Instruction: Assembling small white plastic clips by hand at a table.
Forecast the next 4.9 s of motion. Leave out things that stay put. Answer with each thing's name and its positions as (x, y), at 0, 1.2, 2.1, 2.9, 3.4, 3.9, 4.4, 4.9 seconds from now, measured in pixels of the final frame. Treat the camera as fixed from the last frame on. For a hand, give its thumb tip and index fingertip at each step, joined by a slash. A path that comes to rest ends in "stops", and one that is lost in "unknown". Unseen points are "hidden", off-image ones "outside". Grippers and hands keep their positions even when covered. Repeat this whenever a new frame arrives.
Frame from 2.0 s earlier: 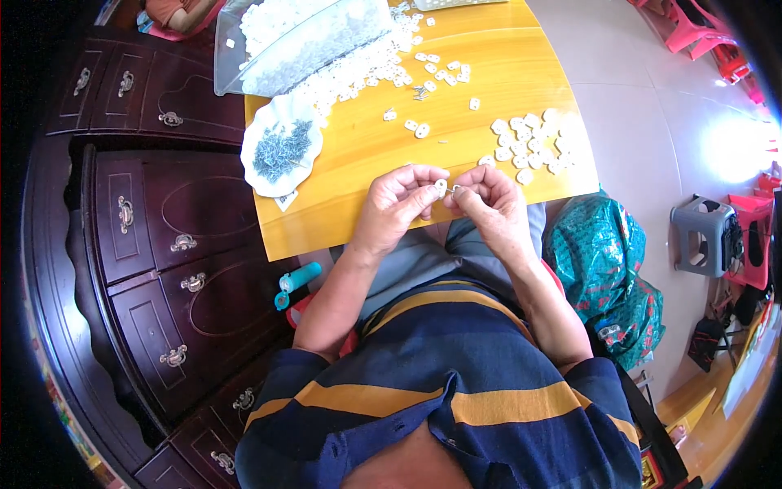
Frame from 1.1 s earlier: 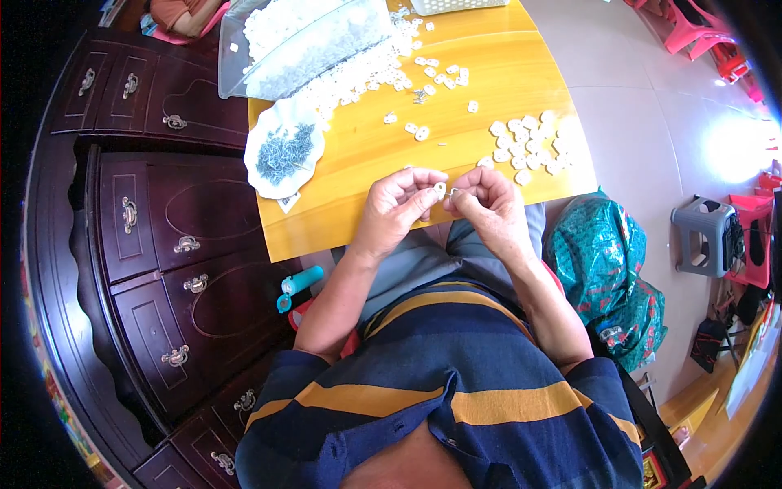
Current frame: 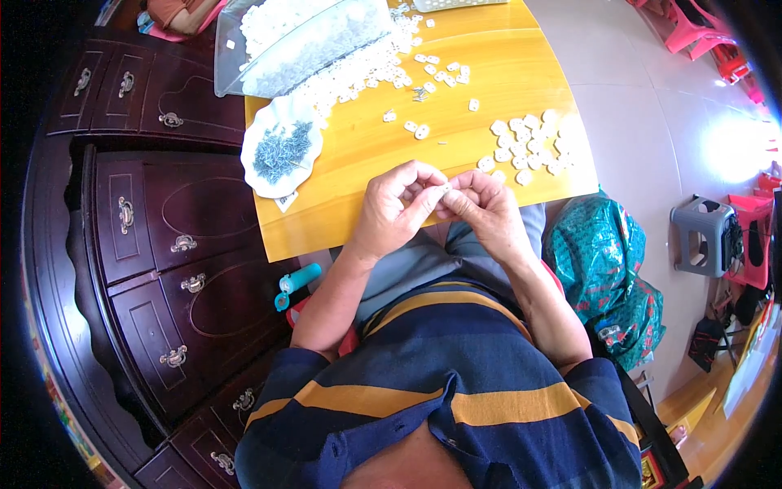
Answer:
small white plastic clip: (445, 188) (447, 195) (477, 166) (500, 179) (493, 184) stops
left hand: (439, 188)/(440, 185) (451, 201)/(451, 179) (237, 427)/(221, 395) outside (436, 147)/(434, 141) (450, 146)/(444, 143) (448, 148)/(443, 146) (441, 148)/(436, 146)
right hand: (450, 191)/(444, 191) (460, 185)/(454, 196) (489, 164)/(482, 173) (512, 163)/(518, 166) (498, 162)/(504, 160) (499, 153)/(503, 152) (483, 105)/(490, 96) (476, 108)/(486, 105)

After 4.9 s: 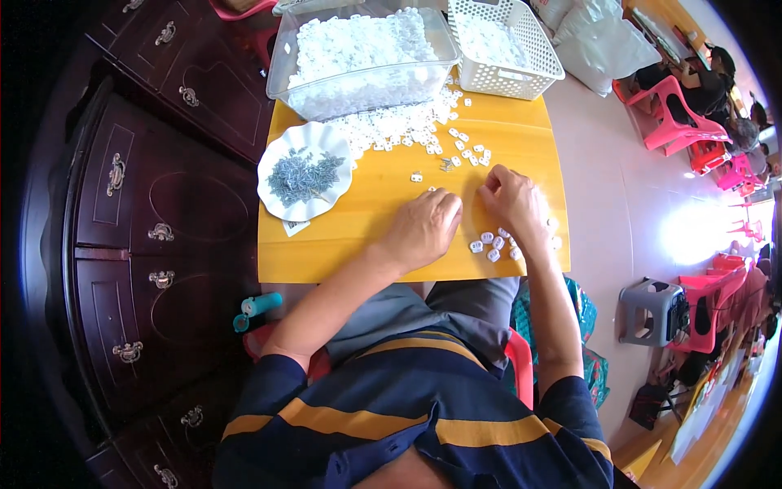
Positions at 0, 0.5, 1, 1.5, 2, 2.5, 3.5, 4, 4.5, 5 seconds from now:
white two-hole plastic clip half: hidden hidden hidden hidden (465, 240) (467, 238) (461, 241) (466, 238) (484, 232) (486, 231)
left hand: (456, 216)/(452, 214) (446, 229)/(452, 223) (444, 228)/(446, 228) (443, 238)/(444, 231) (451, 243)/(452, 228) (452, 240)/(453, 225) (452, 238)/(455, 222) (454, 234)/(457, 217) (441, 205)/(439, 194) (442, 201)/(438, 196)
right hand: (487, 188)/(494, 186) (467, 225)/(465, 217) (473, 235)/(464, 235) (467, 241)/(460, 241) (469, 238)/(465, 235) (470, 238)/(466, 239) (463, 241)/(462, 245) (469, 237)/(467, 241) (488, 231)/(484, 233) (489, 232)/(485, 234)

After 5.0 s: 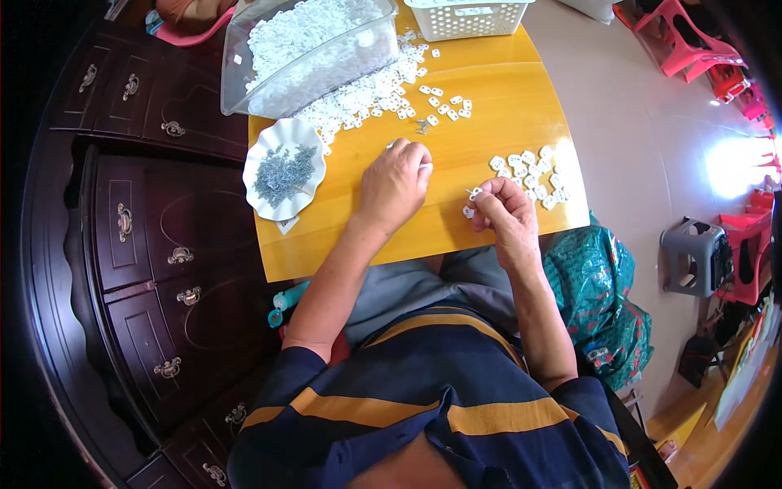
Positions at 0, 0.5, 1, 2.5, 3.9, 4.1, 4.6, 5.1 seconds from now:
white two-hole plastic clip half: (475, 193) (491, 184) (502, 180) (461, 208) (453, 203) (452, 206) (450, 206) (458, 208)
left hand: (428, 167)/(422, 162) (457, 207)/(457, 203) (502, 249)/(504, 237) (436, 206)/(441, 197) (459, 215)/(459, 182) (458, 216)/(458, 188) (453, 214)/(457, 189) (463, 214)/(466, 196)
right hand: (481, 193)/(478, 195) (495, 186)/(493, 186) (506, 185)/(495, 182) (466, 205)/(465, 209) (467, 200)/(457, 203) (469, 198)/(455, 202) (464, 199)/(452, 208) (471, 203)/(461, 214)

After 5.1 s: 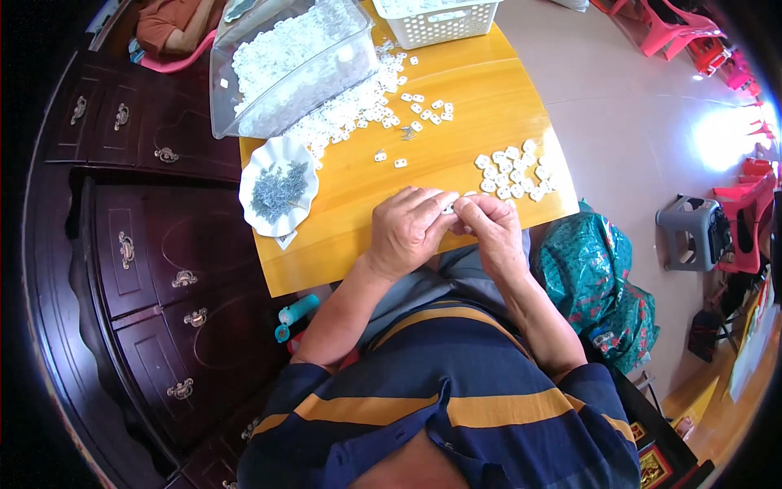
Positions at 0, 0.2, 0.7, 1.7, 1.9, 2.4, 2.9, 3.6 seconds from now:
white two-hole plastic clip half: (448, 208) (458, 220) hidden hidden hidden hidden hidden hidden
white two-hole plastic clip half: (448, 208) (458, 220) hidden hidden hidden hidden hidden hidden
handful of assembled white clips: (495, 191) (495, 191) (495, 191) (484, 259) (482, 270) (492, 262) (501, 255) hidden
left hand: (453, 214)/(454, 196) (465, 223)/(467, 205) (469, 212)/(467, 192) (498, 270)/(513, 247) (511, 242)/(518, 202) (507, 273)/(520, 236) (498, 209)/(502, 165) (506, 276)/(518, 241)
right hand: (460, 202)/(452, 214) (471, 212)/(460, 221) (499, 245)/(475, 254) (497, 232)/(480, 229) (499, 231)/(480, 231) (512, 226)/(494, 222) (504, 226)/(483, 225) (499, 225)/(482, 222)

